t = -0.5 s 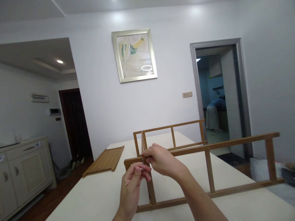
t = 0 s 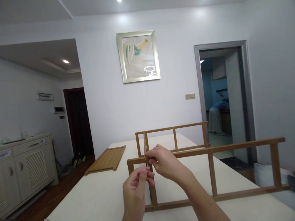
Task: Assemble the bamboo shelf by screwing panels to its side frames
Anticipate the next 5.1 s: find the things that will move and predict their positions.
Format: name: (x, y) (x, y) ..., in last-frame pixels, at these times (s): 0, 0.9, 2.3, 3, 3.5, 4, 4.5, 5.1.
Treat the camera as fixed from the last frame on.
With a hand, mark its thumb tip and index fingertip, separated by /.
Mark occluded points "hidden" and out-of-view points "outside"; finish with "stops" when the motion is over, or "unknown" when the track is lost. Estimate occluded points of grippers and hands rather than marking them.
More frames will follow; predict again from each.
bamboo shelf frame assembly: (184, 153) (174, 156) (173, 153) (168, 144) stops
small metal hex key: (147, 168) (151, 217) hidden hidden hidden (153, 211) (153, 214) (152, 215)
left hand: (144, 168)/(148, 169) (154, 207)/outside (140, 209)/(139, 206) (141, 203)/(136, 196) (144, 199)/(145, 194) (146, 201)/(147, 191) stops
right hand: (152, 158)/(148, 162) (158, 219)/(147, 208) (163, 204)/(164, 206) (163, 199)/(161, 204) (164, 199)/(162, 202) (156, 215)/outside outside outside

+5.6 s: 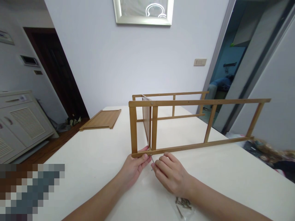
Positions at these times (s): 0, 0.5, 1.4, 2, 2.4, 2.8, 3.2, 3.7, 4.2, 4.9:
right hand: (157, 169)/(156, 175) (155, 170)/(157, 176) (155, 169)/(151, 171) (158, 174)/(146, 171) (158, 172)/(148, 170) (158, 169)/(152, 168) (158, 168)/(164, 178) (155, 171)/(153, 169) (162, 173)/(151, 171) (156, 171)/(156, 173)

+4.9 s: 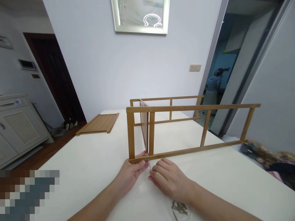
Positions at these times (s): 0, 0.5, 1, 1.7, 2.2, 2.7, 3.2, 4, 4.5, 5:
left hand: (146, 160)/(146, 151) (146, 160)/(147, 152) (146, 160)/(146, 151) (143, 155)/(146, 151) stops
right hand: (153, 175)/(152, 177) (153, 170)/(154, 174) (155, 174)/(151, 178) (155, 172)/(156, 180) (157, 176)/(151, 181) (153, 178)/(148, 178) (154, 176)/(148, 178) (150, 174)/(146, 174) stops

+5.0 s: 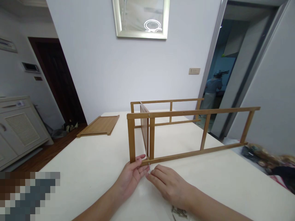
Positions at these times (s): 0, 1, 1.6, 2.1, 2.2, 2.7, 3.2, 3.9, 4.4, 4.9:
bamboo shelf frame assembly: (173, 114) (173, 113) (173, 113) (173, 114) (173, 114) (173, 114) (168, 114) (162, 122) (164, 122) (173, 124)
small metal hex key: (150, 169) (150, 170) (149, 171) (150, 171) (150, 171) (150, 170) (152, 170) (155, 163) (153, 164) (146, 171)
left hand: (143, 159)/(144, 155) (142, 159)/(143, 155) (142, 159)/(143, 155) (142, 159)/(143, 155) (142, 159)/(143, 155) (143, 159)/(144, 156) (136, 156)/(134, 156) (128, 150)/(122, 159) (131, 147)/(127, 158) (138, 151)/(135, 161)
right hand: (154, 181)/(146, 176) (156, 175)/(159, 182) (153, 176)/(158, 183) (154, 176)/(156, 182) (155, 177)/(156, 183) (157, 177)/(154, 180) (156, 174)/(153, 175) (159, 161)/(157, 162) (157, 163)/(155, 165) (151, 173)/(148, 175)

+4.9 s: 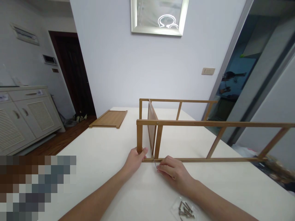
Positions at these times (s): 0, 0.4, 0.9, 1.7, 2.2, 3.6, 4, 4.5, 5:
small metal hex key: (156, 166) (155, 167) (155, 167) (155, 169) (156, 168) (155, 169) (164, 147) (163, 129) (163, 128)
right hand: (161, 169)/(157, 170) (159, 173)/(158, 179) (164, 176)/(159, 181) (159, 174)/(162, 181) (159, 174)/(161, 179) (161, 177)/(162, 182) (173, 158)/(167, 155) (170, 135)/(164, 136) (172, 135)/(165, 136)

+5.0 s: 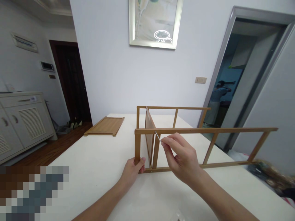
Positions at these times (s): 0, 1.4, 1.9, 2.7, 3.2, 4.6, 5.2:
small metal hex key: (158, 138) (158, 137) (156, 176) (151, 177) (152, 177) stops
right hand: (166, 144)/(160, 145) (163, 143)/(159, 144) (163, 180)/(157, 183) (157, 186)/(156, 189) (157, 185)/(155, 190) (158, 184)/(157, 190) (159, 183)/(157, 189)

